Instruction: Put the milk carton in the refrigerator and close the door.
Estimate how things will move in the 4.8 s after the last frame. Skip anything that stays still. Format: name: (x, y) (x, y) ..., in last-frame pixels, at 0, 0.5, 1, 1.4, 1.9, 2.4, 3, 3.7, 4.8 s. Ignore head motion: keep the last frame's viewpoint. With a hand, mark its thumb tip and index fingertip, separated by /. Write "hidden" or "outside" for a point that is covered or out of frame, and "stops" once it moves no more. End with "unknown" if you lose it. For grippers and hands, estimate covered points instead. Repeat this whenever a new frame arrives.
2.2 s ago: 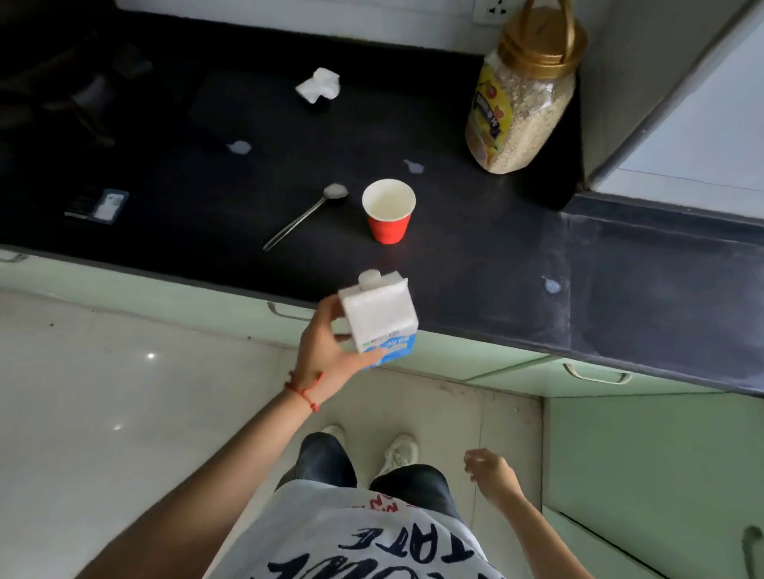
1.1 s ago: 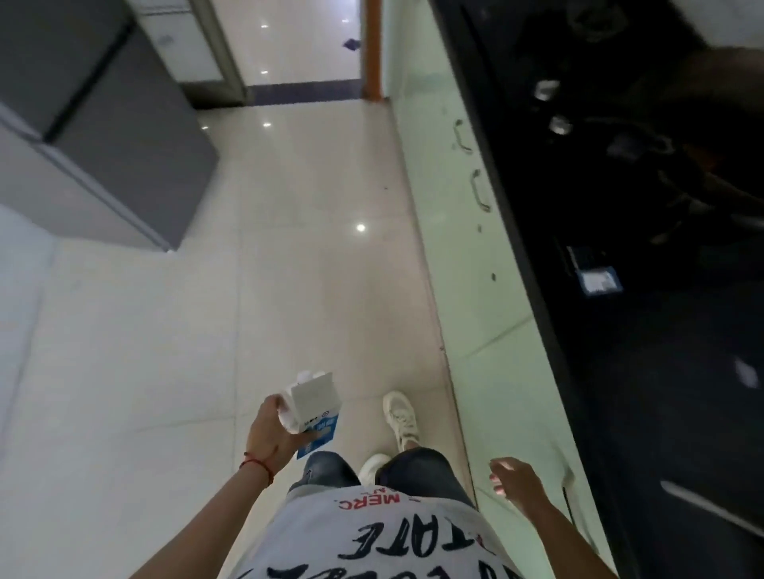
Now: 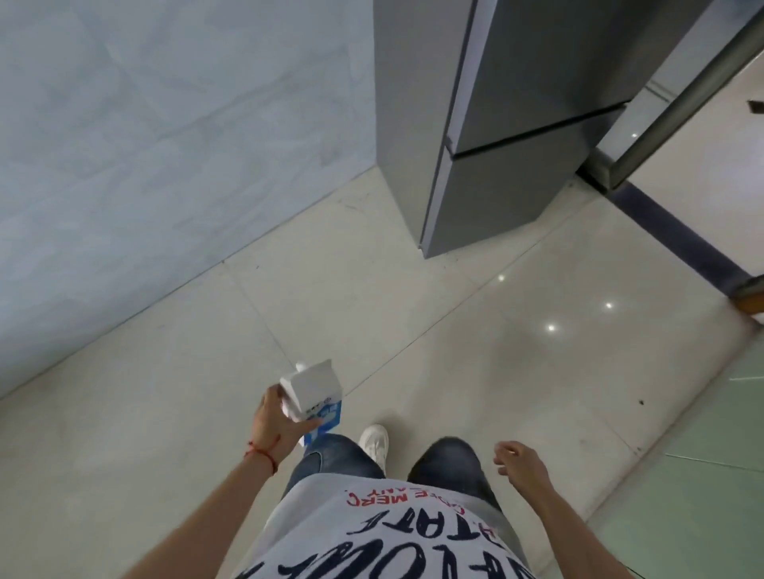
white and blue milk carton: (313, 400) (360, 246) (364, 173) (389, 109) (402, 97) (456, 97) outside outside outside
gray upper refrigerator door: (561, 66) (561, 66) (561, 66) outside outside outside outside outside outside
left hand: (319, 419)/(290, 390) (369, 253)/(340, 237) (369, 174)/(347, 159) (389, 109)/(376, 91) (402, 95)/(388, 78) (453, 99)/(450, 71) (663, 0)/outside outside outside
right hand: (497, 449)/(493, 453) (516, 304)/(510, 309) (486, 104)/(506, 96) outside outside (635, 45)/(726, 28) outside outside outside

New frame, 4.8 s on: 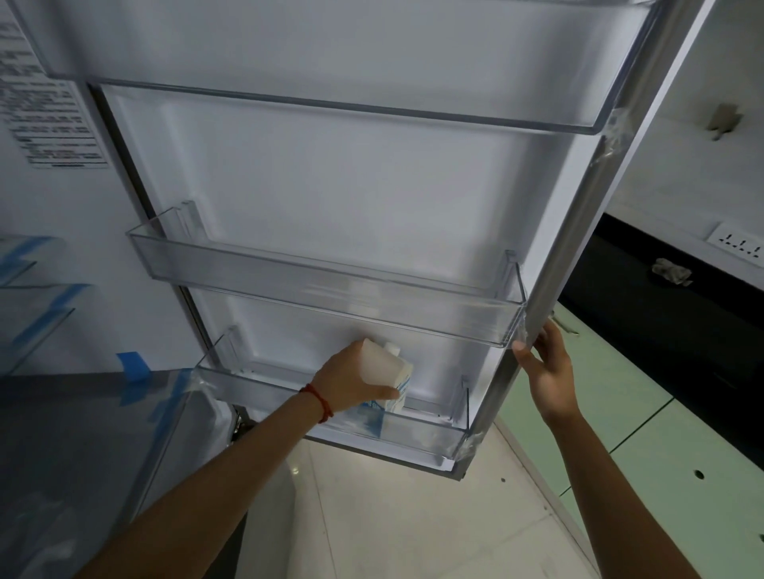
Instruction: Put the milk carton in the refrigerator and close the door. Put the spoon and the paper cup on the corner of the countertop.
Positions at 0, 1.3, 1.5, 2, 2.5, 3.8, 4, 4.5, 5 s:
white and blue milk carton: (382, 384) (352, 435) (352, 435) (352, 435) hidden hidden hidden hidden hidden
gray upper refrigerator door: (358, 209) (353, 257) (365, 286) (201, 349) outside hidden hidden hidden hidden
left hand: (400, 395)/(378, 351) (424, 534)/(402, 493) outside/(346, 547) outside outside outside outside outside unknown
right hand: (513, 342)/(530, 312) (519, 445)/(535, 383) (518, 502)/(507, 463) outside outside unknown

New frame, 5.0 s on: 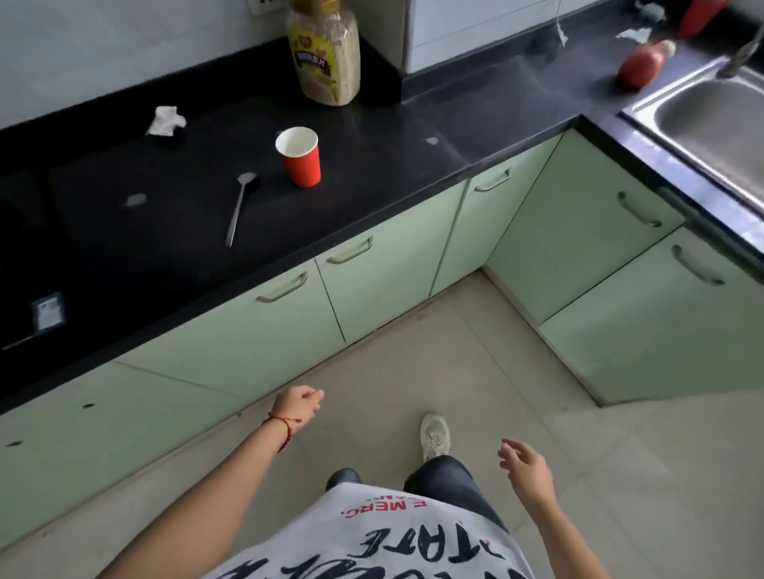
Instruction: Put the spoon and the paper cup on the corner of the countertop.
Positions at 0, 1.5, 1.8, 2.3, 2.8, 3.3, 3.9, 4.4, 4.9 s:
metal spoon: (239, 207) (239, 207) (218, 207) (211, 185) (287, 130) (356, 104) (294, 146) (218, 278) (47, 469)
red paper cup: (300, 156) (300, 156) (300, 156) (300, 156) (300, 156) (303, 159) (234, 251) (253, 437) outside
left hand: (323, 391)/(321, 407) (272, 373)/(278, 371) (276, 380)/(281, 377) (234, 327)/(250, 333) (251, 184)/(243, 180) (323, 150)/(277, 132) (259, 223)/(203, 221) (257, 396)/(213, 449) outside
right hand: (503, 448)/(499, 446) (230, 190)/(230, 178) (203, 191)/(213, 176) (221, 184)/(214, 180) (274, 129)/(271, 121) (344, 98)/(345, 90) (275, 142)/(275, 137) (197, 290)/(188, 283) (14, 494)/outside

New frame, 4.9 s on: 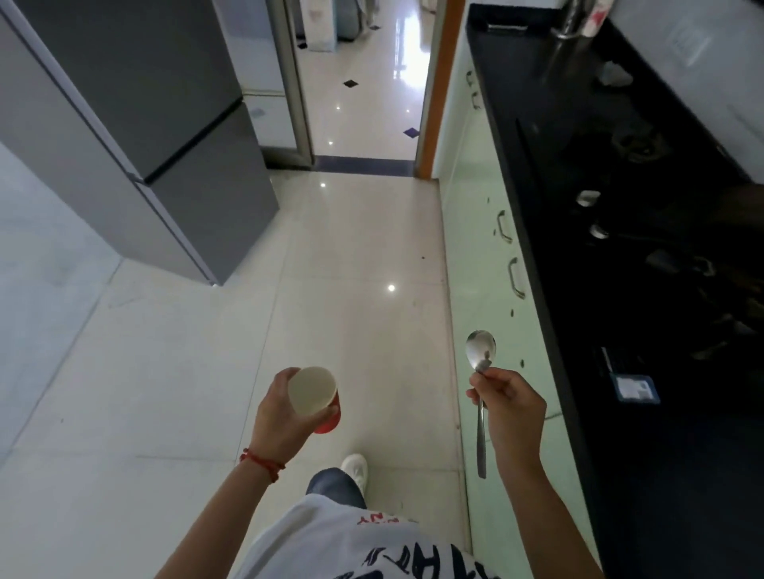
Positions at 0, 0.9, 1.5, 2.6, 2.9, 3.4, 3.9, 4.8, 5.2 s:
metal spoon: (481, 401) (432, 161) (410, 92) (482, 30) (497, 28) (524, 23) outside outside outside
red paper cup: (315, 398) (333, 157) (329, 71) outside outside outside outside outside outside
left hand: (341, 408)/(305, 368) (351, 161)/(326, 160) (342, 84)/(325, 77) (439, 18)/(437, 10) (472, 5)/outside (506, 12)/(517, 6) (516, 4)/outside (527, 0)/(534, 1) (549, 14)/(560, 6)
right hand: (474, 375)/(477, 372) (426, 145)/(425, 136) (405, 78)/(405, 71) (483, 15)/(484, 12) (502, 15)/(503, 11) (530, 11)/(532, 4) outside outside (566, 53)/(581, 58)

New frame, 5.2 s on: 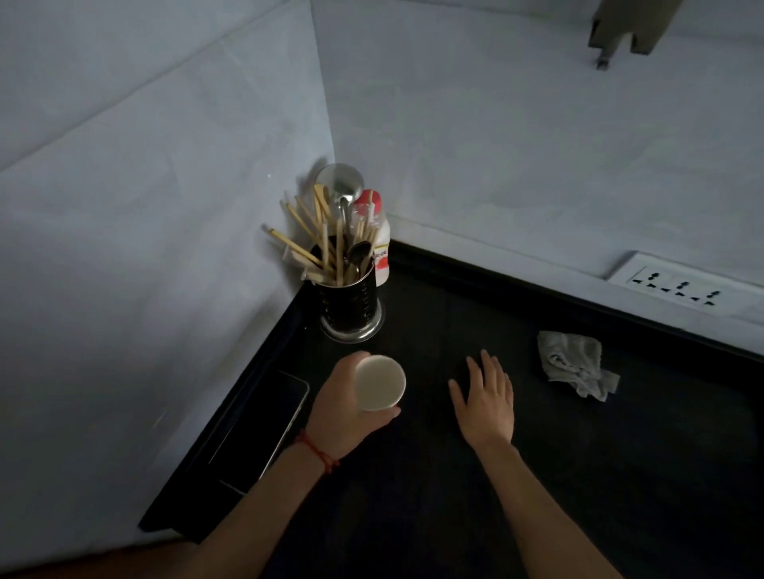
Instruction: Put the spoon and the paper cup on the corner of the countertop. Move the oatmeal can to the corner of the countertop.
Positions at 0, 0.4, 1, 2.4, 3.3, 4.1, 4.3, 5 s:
red paper cup: (378, 383) (437, 298) (448, 264) (461, 396) hidden hidden hidden hidden
left hand: (401, 408)/(377, 353) (445, 327)/(419, 286) (453, 293)/(416, 246) outside outside unknown
right hand: (453, 380)/(472, 356) (454, 381)/(470, 363) (455, 381)/(469, 368) outside unknown

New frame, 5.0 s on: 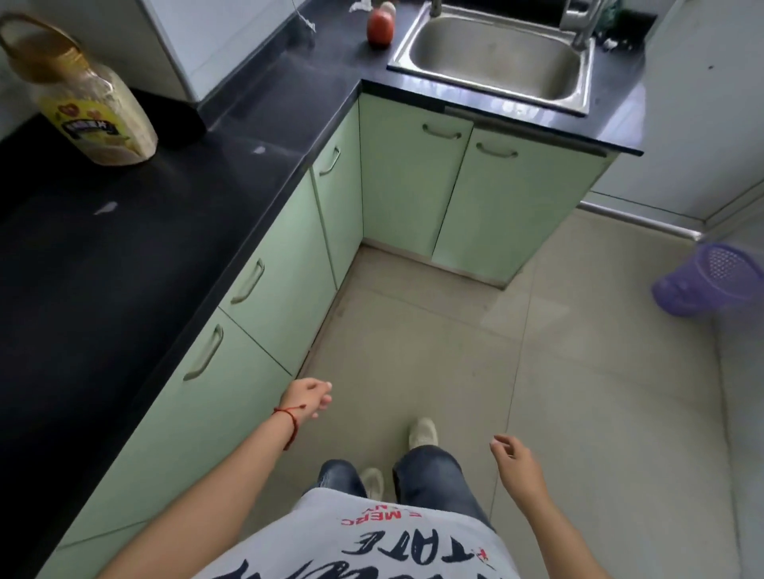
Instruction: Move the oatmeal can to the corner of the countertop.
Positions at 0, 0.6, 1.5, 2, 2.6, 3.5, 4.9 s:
oatmeal jar with gold lid and yellow label: (86, 101) (86, 101) (86, 101) (94, 104) (104, 109) (139, 149) outside
left hand: (329, 383)/(332, 388) (305, 348)/(309, 350) (118, 142)/(83, 145) (94, 118)/(48, 104) (111, 127)/(66, 107) (114, 112)/(99, 169) outside
right hand: (492, 442)/(493, 439) (420, 251)/(418, 255) (162, 107)/(164, 101) (112, 114)/(120, 80) (117, 114)/(117, 78) (127, 103)/(136, 142) outside

